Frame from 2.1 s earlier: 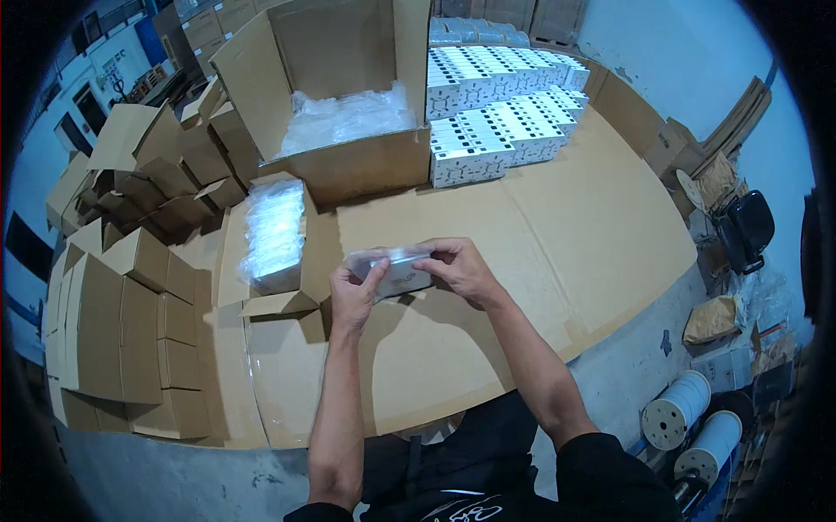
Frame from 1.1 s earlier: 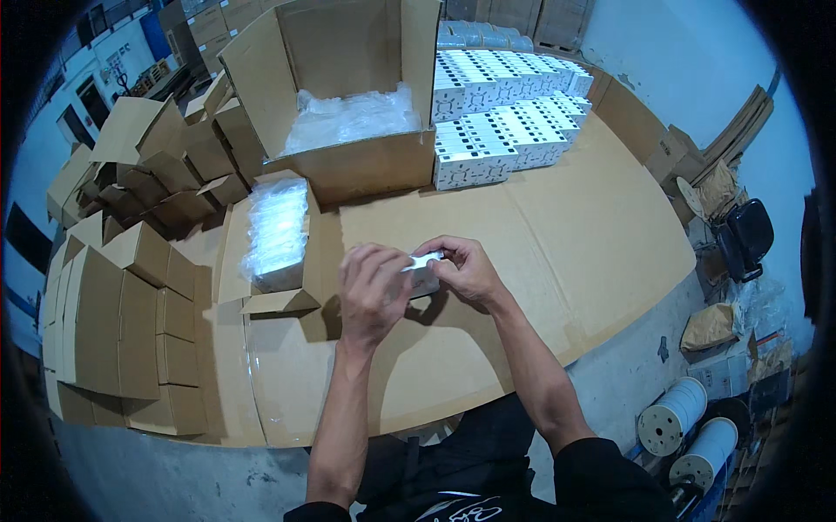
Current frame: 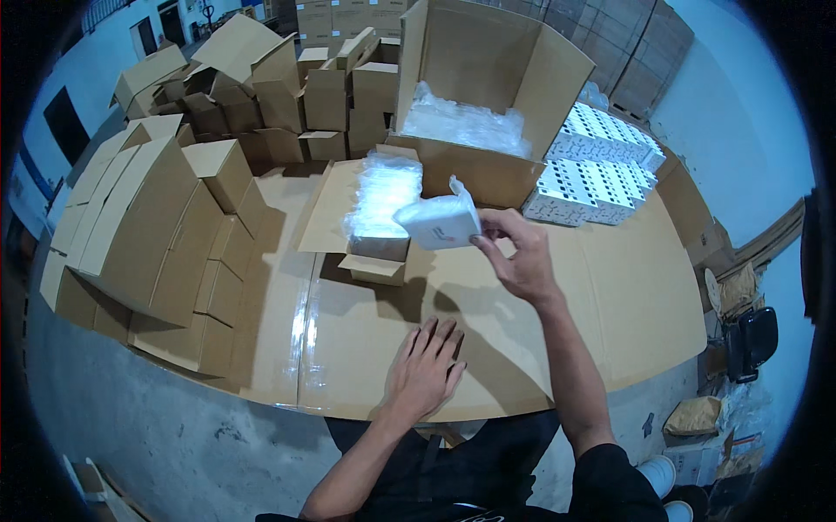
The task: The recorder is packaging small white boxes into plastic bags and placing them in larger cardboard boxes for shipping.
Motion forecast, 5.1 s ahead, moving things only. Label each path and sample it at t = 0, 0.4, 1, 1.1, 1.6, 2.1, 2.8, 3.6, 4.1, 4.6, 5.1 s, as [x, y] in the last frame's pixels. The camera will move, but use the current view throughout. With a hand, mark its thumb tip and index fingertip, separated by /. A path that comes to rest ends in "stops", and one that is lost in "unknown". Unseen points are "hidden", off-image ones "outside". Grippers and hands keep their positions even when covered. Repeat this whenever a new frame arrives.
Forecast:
small white box wrapped in clear plastic: [440, 222] [389, 228] [369, 247] [372, 250] [370, 251] [380, 252] stops
small white box with red logo: hidden hidden hidden hidden hidden hidden [628, 213] [592, 248] [498, 248] stops
left hand: [460, 365]/[458, 332] [462, 365]/[459, 336] [466, 363]/[461, 339] [466, 363]/[461, 339] [463, 366]/[461, 341] [460, 353]/[466, 325] [471, 322]/[476, 305] [488, 281]/[487, 264] [471, 251]/[467, 240] [467, 265]/[462, 235] [475, 261]/[459, 230]
right hand: [477, 240]/[477, 215] [430, 237]/[427, 216] [401, 256]/[395, 240] [403, 258]/[398, 245] [394, 262]/[385, 249] [490, 269]/[479, 254] [618, 226]/[623, 205] [591, 259]/[594, 246] [507, 271]/[501, 252] [501, 271]/[522, 233] [502, 279]/[524, 240]

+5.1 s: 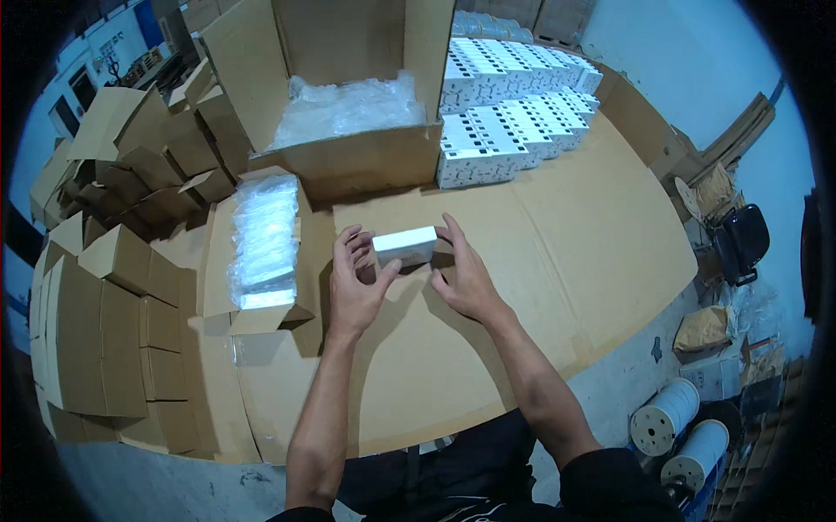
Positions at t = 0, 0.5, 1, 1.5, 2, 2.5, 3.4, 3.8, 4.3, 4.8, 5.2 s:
clear plastic bag: hidden hidden [356, 93] [338, 66] [414, 320] [414, 320] [441, 309] [438, 319] [404, 322] [400, 330] [419, 333]
left hand: [392, 263]/[365, 233] [377, 86]/[368, 77] [369, 99]/[360, 90] [332, 72]/[325, 66] [405, 317]/[397, 306] [361, 302]/[364, 291] [409, 337]/[392, 312] [399, 358]/[397, 319] [380, 307]/[391, 310] [344, 301]/[364, 312] [380, 309]/[394, 318]
right hand: [434, 270]/[447, 219] [437, 285]/[446, 240] [429, 283]/[439, 244] [441, 276]/[449, 245] [417, 317]/[420, 293] [444, 315]/[449, 290] [465, 290]/[457, 291] [484, 281]/[488, 270] [421, 325]/[427, 296] [448, 339]/[456, 333] [443, 305]/[440, 290]

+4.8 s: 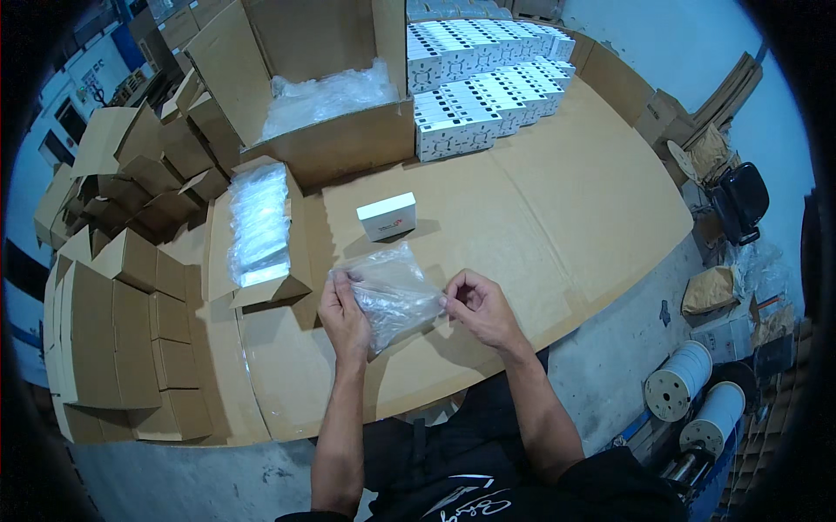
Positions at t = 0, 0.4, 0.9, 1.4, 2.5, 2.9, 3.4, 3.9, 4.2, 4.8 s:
small white box with red logo: [387, 217] [387, 217] [387, 217] [387, 217] [387, 217] [390, 221] [425, 172] [404, 217] [406, 225] [399, 240]
clear plastic bag: [391, 295] [409, 297] [400, 278] [405, 278] [412, 270] [404, 267] [402, 268] [400, 272] [401, 275] [405, 286]
left hand: [335, 272]/[355, 282] [369, 276]/[385, 285] [401, 301]/[376, 270] [407, 304]/[391, 278] [414, 306]/[390, 273] [410, 302]/[386, 273] [408, 302]/[384, 275] [403, 300]/[381, 276] [404, 301]/[380, 276] [387, 269]/[377, 255]
right hand: [437, 300]/[445, 294] [428, 267]/[425, 254] [425, 278]/[426, 284] [428, 253]/[425, 238] [440, 186]/[429, 164] [413, 224]/[402, 198] [449, 189]/[458, 183] [435, 211]/[439, 200] [435, 211]/[440, 201] [421, 227]/[423, 215]

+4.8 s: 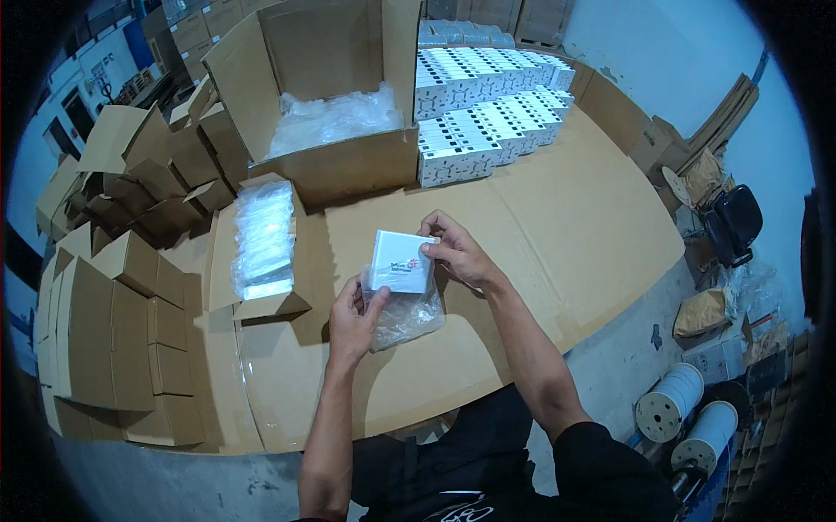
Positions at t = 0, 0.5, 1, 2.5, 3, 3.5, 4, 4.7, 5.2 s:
small white box with red logo: [401, 262] [385, 243] [387, 247] [400, 264] [404, 267] [407, 268] [405, 267] [397, 225] [293, 243]
clear plastic bag: [404, 307] [391, 279] [389, 268] [395, 262] [400, 262] [400, 265] [403, 268] [396, 223] [293, 238]
left hand: [387, 289]/[377, 276] [367, 249]/[367, 245] [349, 235]/[355, 221] [384, 258]/[383, 249] [383, 252]/[374, 258] [371, 251]/[357, 250] [407, 273]/[398, 246] [388, 342]/[367, 309] [389, 356]/[365, 324]
right hand: [422, 250]/[425, 239] [410, 246]/[403, 241] [413, 235]/[400, 229] [419, 255]/[414, 249] [429, 243]/[431, 227] [428, 268]/[420, 252] [434, 262]/[424, 245] [427, 229]/[417, 211] [321, 242]/[314, 225]

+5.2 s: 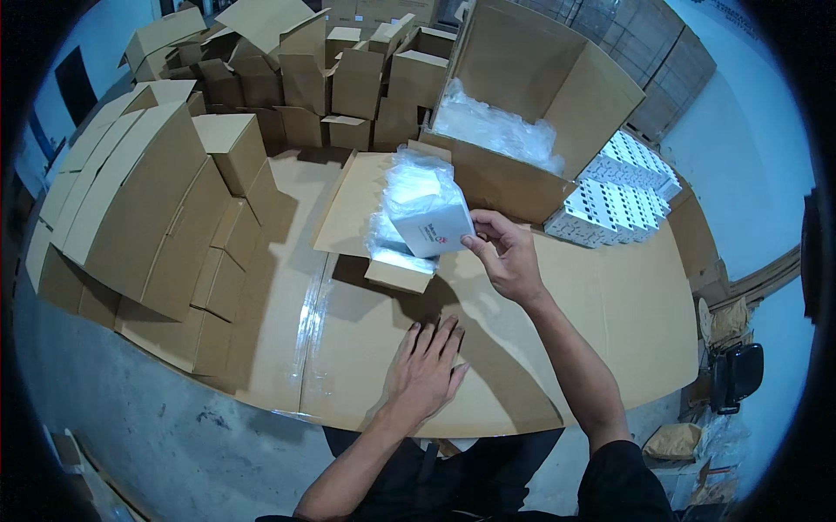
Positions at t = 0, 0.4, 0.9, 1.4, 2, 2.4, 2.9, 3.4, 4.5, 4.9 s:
small white box wrapped in clear plastic: [402, 261] [402, 261] [402, 261] [402, 261] [402, 261] [402, 261] [390, 259] [425, 332] hidden hidden
small white box with red logo: [435, 226] [420, 233] [403, 242] [404, 239] [401, 248] [399, 245] [387, 244] [425, 326] hidden hidden
clear plastic bag: [430, 219] [414, 229] [398, 239] [400, 238] [399, 246] [399, 244] [388, 243] [427, 322] hidden hidden
small cardboard carton with hinged lid: [405, 228] [405, 228] [405, 228] [405, 228] [405, 228] [405, 228] [405, 219] [481, 330] [500, 343] [505, 344]
left hand: [464, 367]/[458, 329] [466, 367]/[459, 328] [467, 366]/[460, 331] [465, 366]/[458, 329] [462, 363]/[456, 328] [443, 282]/[354, 263] [421, 250]/[372, 235] [415, 352]/[401, 312] [427, 335]/[422, 315] [441, 332]/[417, 280]
right hand: [467, 239]/[465, 220] [455, 247]/[445, 208] [430, 247]/[404, 221] [427, 285]/[409, 235] [417, 306]/[407, 232] [524, 338]/[540, 289] [514, 387]/[521, 351] [522, 376]/[549, 343] [518, 392]/[523, 379] [502, 399]/[511, 373]

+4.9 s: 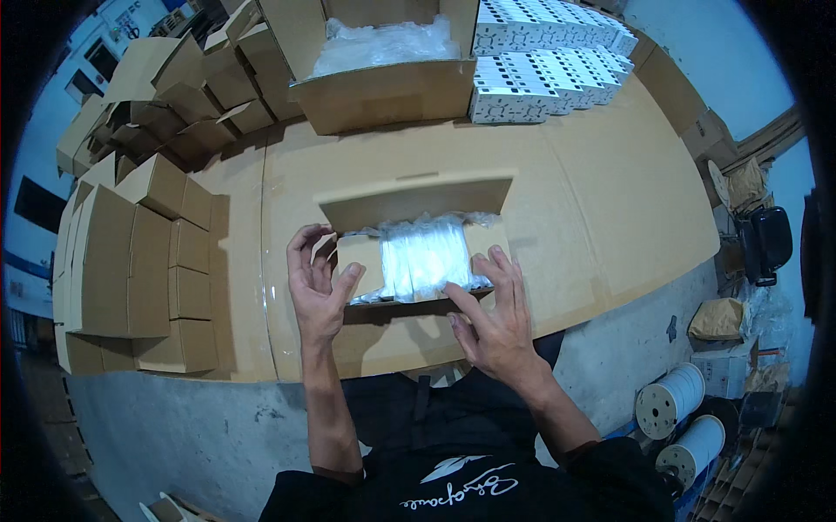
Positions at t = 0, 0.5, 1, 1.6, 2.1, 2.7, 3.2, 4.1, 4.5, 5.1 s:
small cardboard carton with hinged lid: [422, 260] [424, 264] [421, 264] [429, 263] [432, 262] [425, 260] [422, 260] [423, 256] [425, 263] [119, 231]
left hand: [359, 266]/[318, 226] [371, 301]/[343, 259] [371, 307]/[361, 284] [355, 305]/[356, 288] [356, 306]/[354, 287] [352, 305]/[353, 289] [410, 314]/[388, 293] [398, 300]/[392, 290] [402, 306]/[381, 249] [175, 290]/[107, 266]
right hand: [456, 318]/[448, 289] [450, 326]/[445, 299] [449, 331]/[448, 312] [481, 319]/[501, 289] [493, 285]/[504, 275] [494, 286]/[502, 279] [443, 309]/[444, 301] [471, 293]/[478, 286] [551, 249]/[545, 223] [543, 237]/[540, 223]

